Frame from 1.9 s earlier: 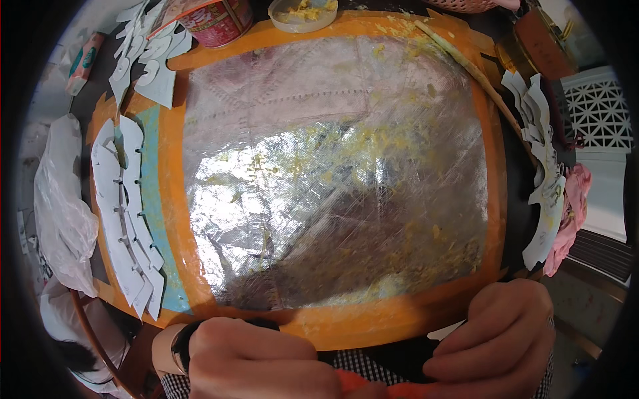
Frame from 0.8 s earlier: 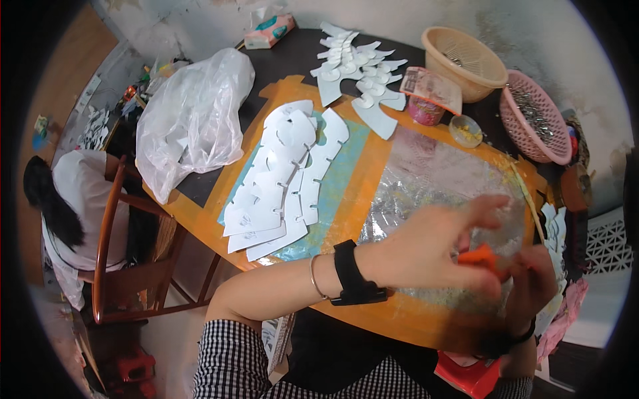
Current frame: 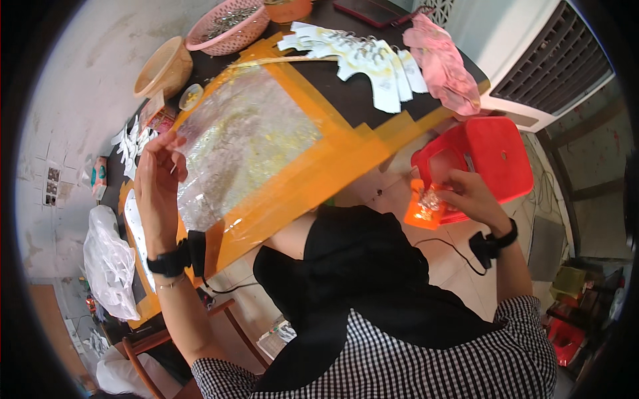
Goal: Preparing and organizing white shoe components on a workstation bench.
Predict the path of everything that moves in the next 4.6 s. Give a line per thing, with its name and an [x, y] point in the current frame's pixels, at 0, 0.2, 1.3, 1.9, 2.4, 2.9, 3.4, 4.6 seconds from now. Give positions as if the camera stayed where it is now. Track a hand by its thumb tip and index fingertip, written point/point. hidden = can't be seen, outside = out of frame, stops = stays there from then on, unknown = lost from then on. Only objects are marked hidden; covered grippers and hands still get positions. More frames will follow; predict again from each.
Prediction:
small orange packet: [426, 206] [416, 197] hidden hidden hidden hidden hidden hidden
left hand: [147, 151]/[174, 135] [200, 200]/[215, 177] [288, 224]/[258, 204] [272, 239]/[249, 213] [178, 257]/[160, 242] [180, 259]/[162, 243] [183, 248]/[159, 227] [156, 265]/[152, 247]
right hand: [440, 196]/[440, 190] [428, 195]/[431, 192] [369, 158]/[364, 155] [374, 233]/[359, 228] [268, 219]/[257, 226] [273, 220]/[263, 227] [274, 223]/[264, 229] [269, 225]/[260, 231]

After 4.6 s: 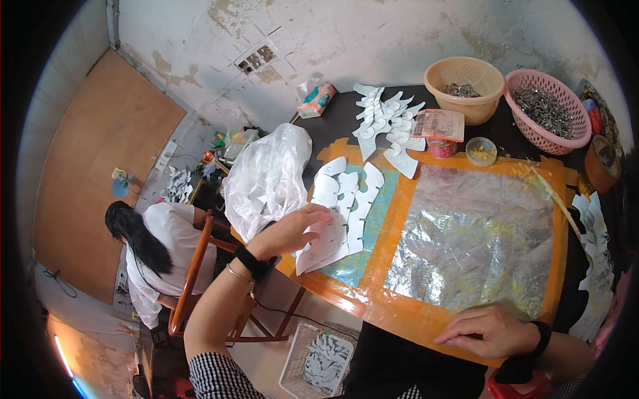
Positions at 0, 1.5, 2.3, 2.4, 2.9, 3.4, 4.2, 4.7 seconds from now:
white notched shoe piece: [319, 204] [320, 214] [344, 160] [346, 163] [443, 283] [454, 285] [335, 248] [413, 269]
white notched shoe piece: hidden hidden hidden hidden [465, 308] [463, 303] [498, 275] [513, 212]
left hand: [317, 239]/[329, 224] [318, 181]/[318, 176] [293, 148]/[302, 137] [299, 151]/[309, 139] [398, 273]/[403, 265] [407, 281]/[408, 287] [332, 222]/[347, 194] [490, 309]/[522, 298]
right hand: [450, 344]/[441, 341] [448, 342]/[438, 338] [450, 345]/[441, 326] [452, 344]/[444, 317] [476, 303]/[481, 248] [492, 301]/[486, 274] [540, 239]/[528, 232] [550, 213]/[536, 213]

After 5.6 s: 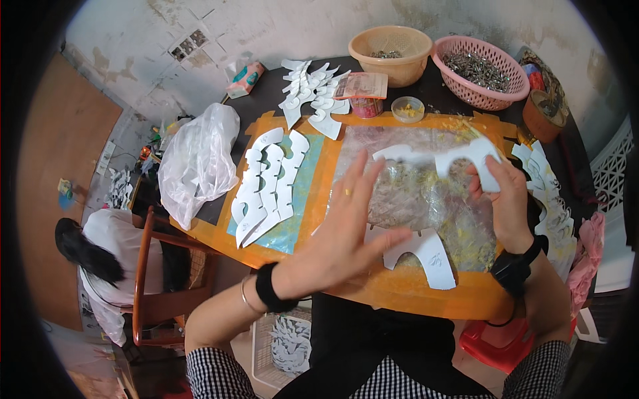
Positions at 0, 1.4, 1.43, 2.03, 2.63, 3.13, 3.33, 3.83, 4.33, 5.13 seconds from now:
white notched shoe piece: [442, 160] [424, 197] stops
white notched shoe piece: [250, 188] [250, 188] [250, 188] [255, 197] [321, 165] [443, 138] [444, 149] stops
left hand: [405, 237]/[390, 168] [362, 191]/[364, 185] [361, 190]/[364, 184] [260, 176]/[261, 154] [308, 140]/[294, 116] [389, 120]/[388, 125] [393, 139]/[383, 138] [389, 145]/[383, 139] [356, 158]/[361, 137] [276, 195]/[264, 170]
right hand: [490, 159]/[474, 168] [467, 210]/[458, 197] [467, 210]/[459, 198] [457, 207]/[459, 201] [422, 214]/[424, 156] [476, 145]/[471, 140] [473, 155]/[477, 143] [472, 156]/[475, 150] [481, 161]/[477, 153] [479, 159]/[476, 152]

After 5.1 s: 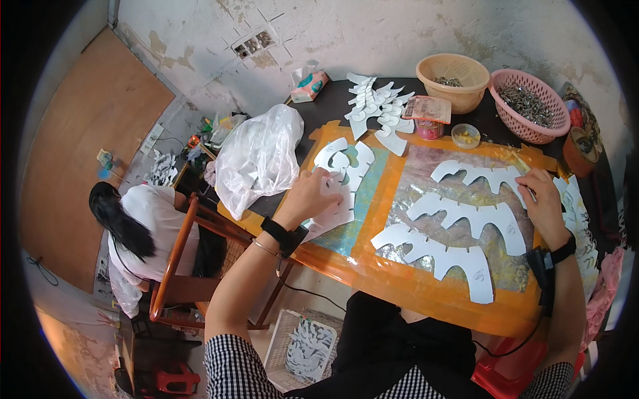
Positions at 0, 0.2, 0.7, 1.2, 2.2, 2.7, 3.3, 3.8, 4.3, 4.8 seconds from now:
white notched shoe piece: [352, 184] [352, 184] [352, 184] [347, 197] [313, 227] stops
white notched shoe piece: [323, 180] [326, 176] [317, 109] [327, 132] [327, 132] [328, 131] [256, 119] [323, 186] [346, 193] [346, 193]
white notched shoe piece: [337, 174] [340, 171] [332, 113] [323, 116] [323, 116] [323, 116] [323, 116] [323, 116] [317, 160] [331, 147]
left hand: [336, 199]/[327, 174] [327, 193]/[326, 173] [326, 131]/[314, 108] [356, 177]/[355, 156] [334, 252]/[321, 217] [309, 160]/[312, 150] [212, 121]/[215, 120] [369, 196]/[366, 192] [319, 170]/[309, 158] [327, 157]/[325, 144]

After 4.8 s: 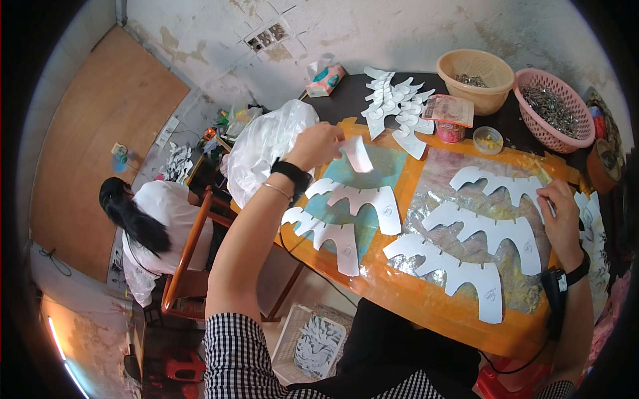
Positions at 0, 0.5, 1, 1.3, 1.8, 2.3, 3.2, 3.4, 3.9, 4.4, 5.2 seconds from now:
white notched shoe piece: [344, 148] [347, 152] [347, 155] [344, 157] [356, 158] [379, 165] [378, 171] [378, 171] [378, 171] [378, 171] [381, 154]
bunch of white shoe pieces: [379, 98] [379, 98] [379, 98] [379, 98] [379, 98] [379, 98] [380, 92] [380, 89] [363, 84] stops
bunch of white shoe pieces: [409, 119] [409, 119] [409, 119] [409, 119] [409, 119] [409, 119] [409, 119] [409, 119] [400, 120] [385, 94] [387, 93]
left hand: [340, 157]/[339, 144] [362, 176]/[361, 149] [373, 189]/[365, 158] [334, 164]/[328, 145] [373, 176]/[371, 151] [394, 180]/[405, 169] [407, 135]/[396, 130] [396, 122]/[391, 118] [402, 133]/[388, 113] [372, 119]/[373, 110] [377, 159]/[378, 148]

